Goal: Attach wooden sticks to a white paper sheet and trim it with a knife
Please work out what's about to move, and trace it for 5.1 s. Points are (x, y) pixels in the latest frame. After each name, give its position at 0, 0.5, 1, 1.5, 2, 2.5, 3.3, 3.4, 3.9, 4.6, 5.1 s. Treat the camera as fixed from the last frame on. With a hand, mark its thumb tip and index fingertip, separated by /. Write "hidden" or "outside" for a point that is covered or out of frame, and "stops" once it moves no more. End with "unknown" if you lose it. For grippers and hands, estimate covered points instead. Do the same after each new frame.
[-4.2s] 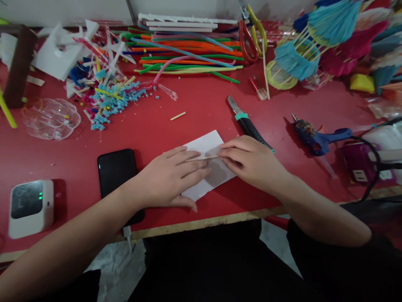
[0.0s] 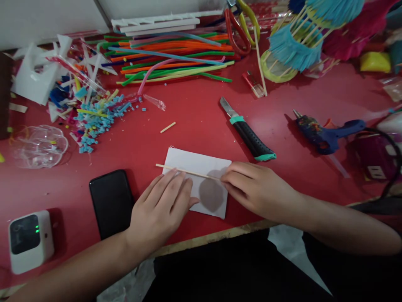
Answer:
right hand: (225, 183)/(224, 188) (225, 183)/(226, 188) (227, 184)/(227, 190) (229, 183)/(229, 192) (228, 182)/(227, 188) (228, 181)/(227, 186) (230, 179)/(227, 184) (229, 178)/(227, 183) (230, 179)/(227, 184) (226, 179)/(226, 182) (245, 141)/(246, 124)

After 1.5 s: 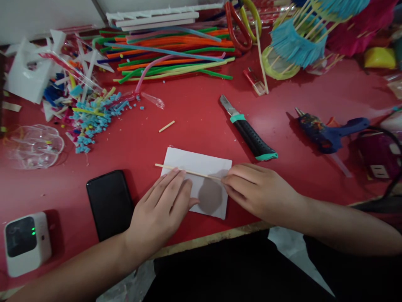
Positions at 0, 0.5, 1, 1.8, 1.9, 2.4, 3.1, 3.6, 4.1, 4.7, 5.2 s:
black and teal utility knife: (247, 131) (247, 131) (247, 131) (247, 131) (247, 131) (247, 131) (247, 131) (244, 129) (222, 156) (204, 169) (202, 169)
left hand: (194, 200)/(190, 183) (195, 200)/(190, 182) (196, 201)/(192, 183) (195, 200)/(190, 185) (196, 200)/(191, 185) (196, 200)/(190, 185) (197, 201)/(189, 188) (197, 201)/(188, 189) (198, 203)/(187, 191) (194, 200)/(186, 195) (193, 199)/(186, 194)
right hand: (229, 184)/(229, 193) (229, 182)/(228, 188) (228, 181)/(228, 186) (231, 179)/(228, 184) (230, 179)/(227, 183) (230, 179)/(227, 184) (227, 180)/(226, 183) (245, 140)/(246, 123) (231, 162)/(212, 143) (214, 173)/(193, 163) (213, 172)/(192, 164)

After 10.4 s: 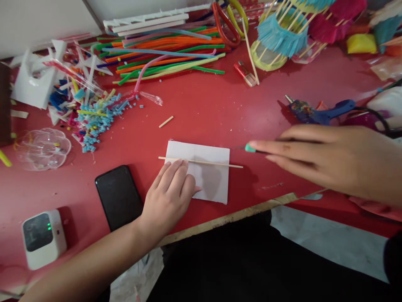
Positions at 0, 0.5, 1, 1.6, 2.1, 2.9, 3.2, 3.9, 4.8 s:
white paper sheet: (197, 171) (197, 171) (197, 171) (206, 159) (205, 136) (202, 129) (200, 131) (208, 145) (205, 162)
long wooden stick: (200, 163) (203, 172) (146, 141) (145, 140) (145, 140) (145, 140) (145, 140) (145, 140) (165, 128)
left hand: (198, 186)/(190, 181) (183, 179)/(191, 174) (130, 150)/(139, 147) (177, 151)/(172, 134) (163, 147)/(155, 131) (157, 145)/(154, 136) (157, 148)/(154, 135) (184, 170)/(170, 129) (134, 151)/(140, 152)

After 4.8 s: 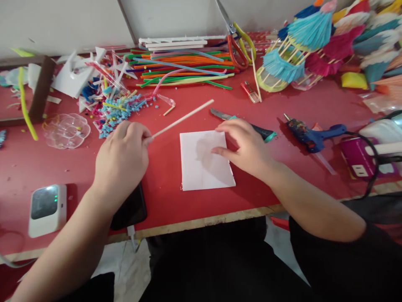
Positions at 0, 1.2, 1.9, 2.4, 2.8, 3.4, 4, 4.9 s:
long wooden stick: (175, 123) (215, 170) (214, 168) (214, 169) (214, 169) (215, 169) (218, 171) (206, 171)
black and teal utility knife: (242, 122) (242, 122) (242, 122) (242, 122) (242, 122) (242, 122) (247, 115) (228, 166)
left hand: (146, 140)/(150, 142) (206, 204)/(204, 189) (205, 201)/(202, 186) (205, 203)/(201, 185) (204, 204)/(201, 186) (206, 203)/(201, 186) (207, 206)/(202, 187) (209, 206)/(201, 186)
right hand: (213, 151)/(215, 130) (241, 174)/(222, 172) (237, 171)/(227, 174) (236, 171)/(227, 175) (237, 171)/(226, 174) (240, 175)/(228, 171) (241, 120)/(229, 108) (236, 170)/(211, 173)

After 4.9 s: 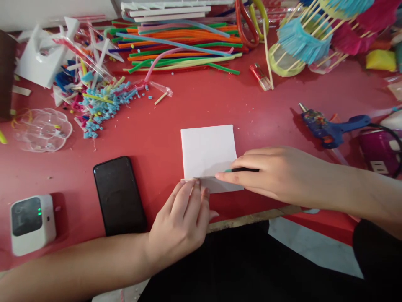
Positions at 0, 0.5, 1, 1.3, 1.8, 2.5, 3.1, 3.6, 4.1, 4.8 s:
long wooden stick: (212, 176) (212, 176) (213, 176) (212, 176) (212, 176) (223, 176) (225, 176) (226, 176) (226, 175) (226, 158)
black and teal utility knife: (237, 170) (238, 170) (238, 170) (237, 170) (239, 172) (254, 170) (268, 168) hidden hidden (281, 159)
right hand: (246, 173)/(218, 177) (249, 172)/(219, 177) (248, 172)/(217, 177) (247, 175)/(217, 177) (248, 177)/(221, 178) (272, 173)/(233, 178) (291, 172)/(242, 177) unknown

